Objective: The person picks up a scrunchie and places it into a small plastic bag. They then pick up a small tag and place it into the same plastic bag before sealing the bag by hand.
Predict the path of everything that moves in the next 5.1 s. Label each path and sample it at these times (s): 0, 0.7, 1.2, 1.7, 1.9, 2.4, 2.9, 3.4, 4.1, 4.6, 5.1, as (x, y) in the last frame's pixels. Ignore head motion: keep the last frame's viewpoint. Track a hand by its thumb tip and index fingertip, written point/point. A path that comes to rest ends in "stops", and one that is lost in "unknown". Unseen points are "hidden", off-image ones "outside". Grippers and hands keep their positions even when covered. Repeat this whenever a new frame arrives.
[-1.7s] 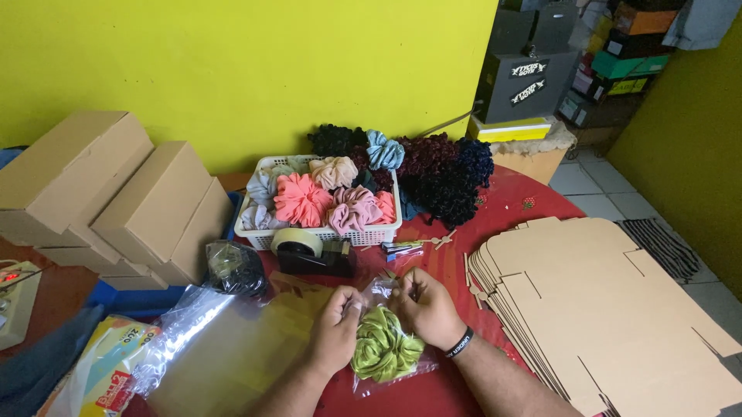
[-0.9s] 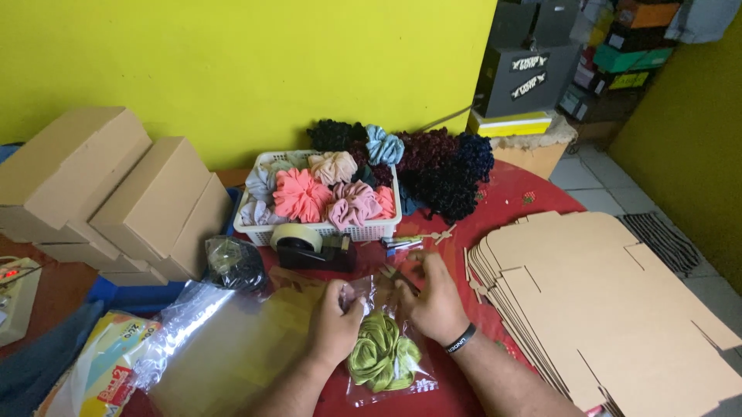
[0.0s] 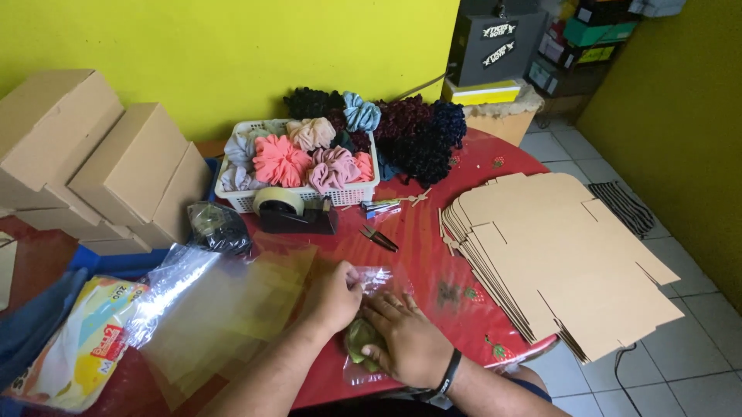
clear plastic bag with green scrunchie: (366, 337) (382, 324) (366, 327) (367, 333) (368, 336) (375, 337) (384, 332) (386, 332) (382, 334) stops
left hand: (360, 285)/(357, 283) (349, 279)/(343, 279) (348, 284)/(346, 273) (354, 285)/(350, 282) (360, 295)/(365, 289) (360, 303)/(365, 294) (363, 303)/(368, 295) (364, 305)/(369, 296) (363, 302)/(367, 296) (363, 299)/(371, 291) (365, 303)/(359, 283)
right hand: (363, 349)/(360, 307) (407, 278)/(411, 254) (368, 335)/(364, 297) (357, 322)/(363, 279) (358, 325)/(362, 278) (364, 315)/(363, 272) (395, 276)/(407, 248) (404, 273)/(408, 264) (387, 301)/(386, 298) (384, 295)/(391, 286) (383, 296)/(386, 286)

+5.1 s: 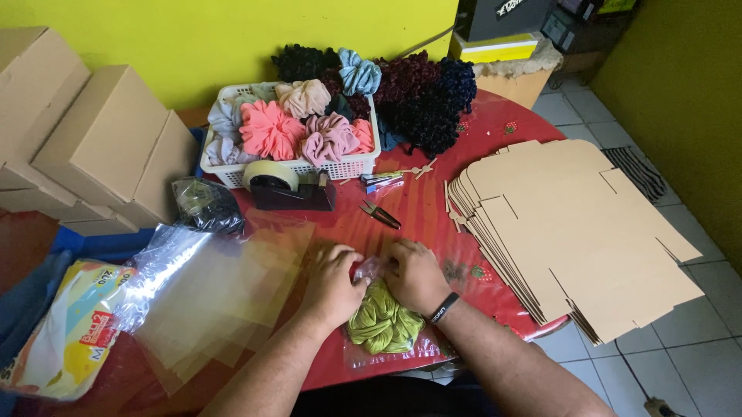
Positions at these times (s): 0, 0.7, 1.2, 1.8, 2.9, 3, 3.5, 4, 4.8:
clear plastic bag with green scrunchie: (384, 319) (377, 326) (381, 332) (383, 339) (383, 353) (383, 353) (371, 359) (382, 318) (370, 295)
left hand: (366, 282)/(360, 261) (358, 289)/(362, 281) (362, 304)/(366, 288) (368, 302)/(371, 303) (363, 343)/(373, 324) (364, 346)/(376, 333) (369, 326)/(368, 303) (367, 307)/(366, 300) (367, 294)/(366, 290)
right hand: (385, 275)/(388, 264) (383, 281)/(384, 275) (387, 293)/(388, 290) (396, 310)/(389, 307) (397, 396)/(391, 334) (403, 382)/(390, 334) (409, 369)/(376, 354) (427, 335)/(435, 282) (380, 297)/(393, 242)

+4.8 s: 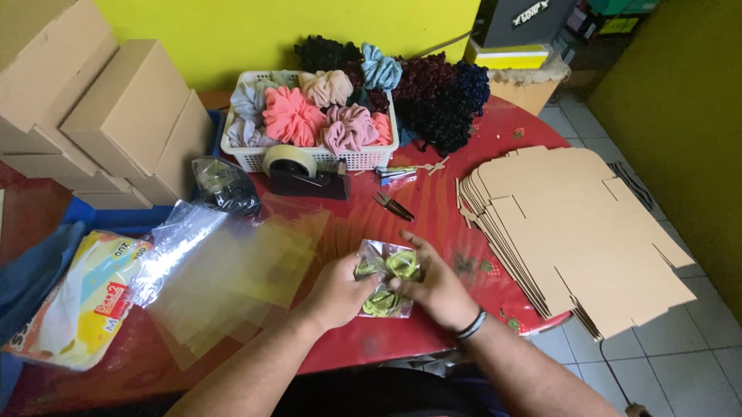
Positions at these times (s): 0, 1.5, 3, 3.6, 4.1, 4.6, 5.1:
piece of clear tape: hidden hidden (359, 165) (352, 177) (375, 182) (436, 234) (429, 269)
right hand: (396, 281)/(409, 230) (336, 159)/(340, 165) (371, 164)/(369, 166) (352, 181)/(352, 179) (385, 184)/(380, 177) (438, 253)/(431, 228) (429, 269)/(426, 268)

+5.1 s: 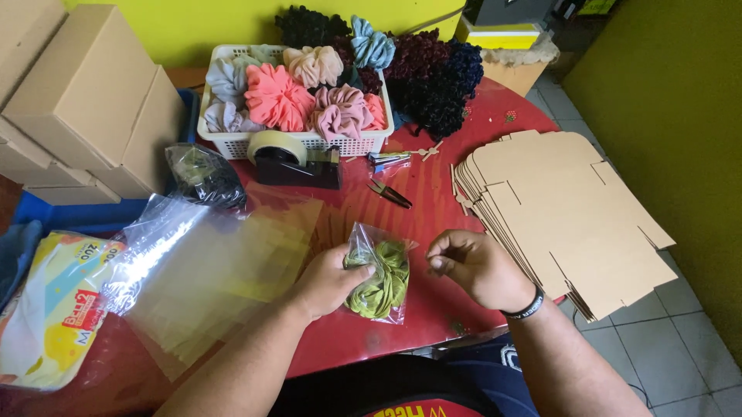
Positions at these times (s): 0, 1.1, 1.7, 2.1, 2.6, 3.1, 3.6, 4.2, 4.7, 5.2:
clear plastic bag with green scrunchie: (378, 275) (369, 256) (358, 247) (354, 242) (351, 240) (349, 238) (349, 241) (356, 249) (356, 246) (361, 253)
piece of clear tape: (431, 262) (427, 260) (395, 254) (383, 247) (385, 247) (370, 245) (364, 243) (367, 246) hidden hidden
left hand: (375, 275)/(374, 271) (374, 256)/(368, 256) (360, 242)/(353, 238) (354, 243)/(348, 236) (347, 243)/(339, 235) (348, 243)/(339, 242) (352, 241)/(353, 235) (355, 251)/(355, 236) (364, 248)/(354, 245) (369, 252)/(355, 247)
right hand: (432, 262)/(428, 261) (434, 258)/(428, 249) (394, 257)/(394, 256) (385, 247)/(383, 250) (386, 246)/(387, 250) (370, 247)/(369, 249) (365, 245)/(369, 246) (365, 241)/(369, 226) (366, 246)/(372, 226) (364, 253)/(370, 235)

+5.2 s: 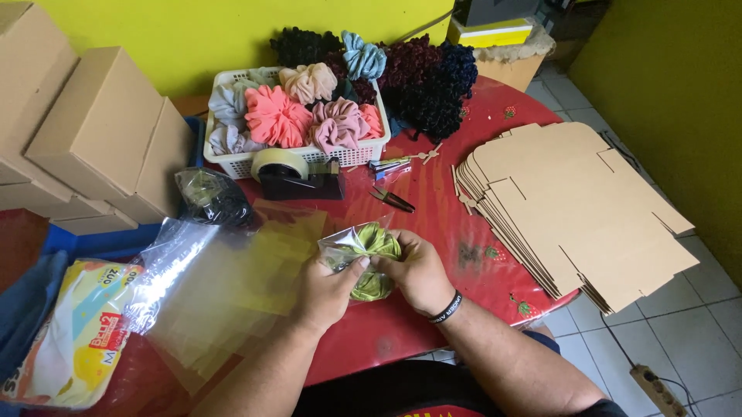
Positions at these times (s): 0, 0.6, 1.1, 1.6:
clear plastic bag with green scrunchie: (364, 258) (395, 238) (384, 268) (297, 262)
left hand: (371, 258)/(358, 254) (357, 251)/(339, 225) (377, 288)/(384, 261) (279, 282)/(275, 270)
right hand: (367, 259)/(371, 240) (405, 243)/(409, 237) (430, 262)/(423, 230) (427, 266)/(419, 247)

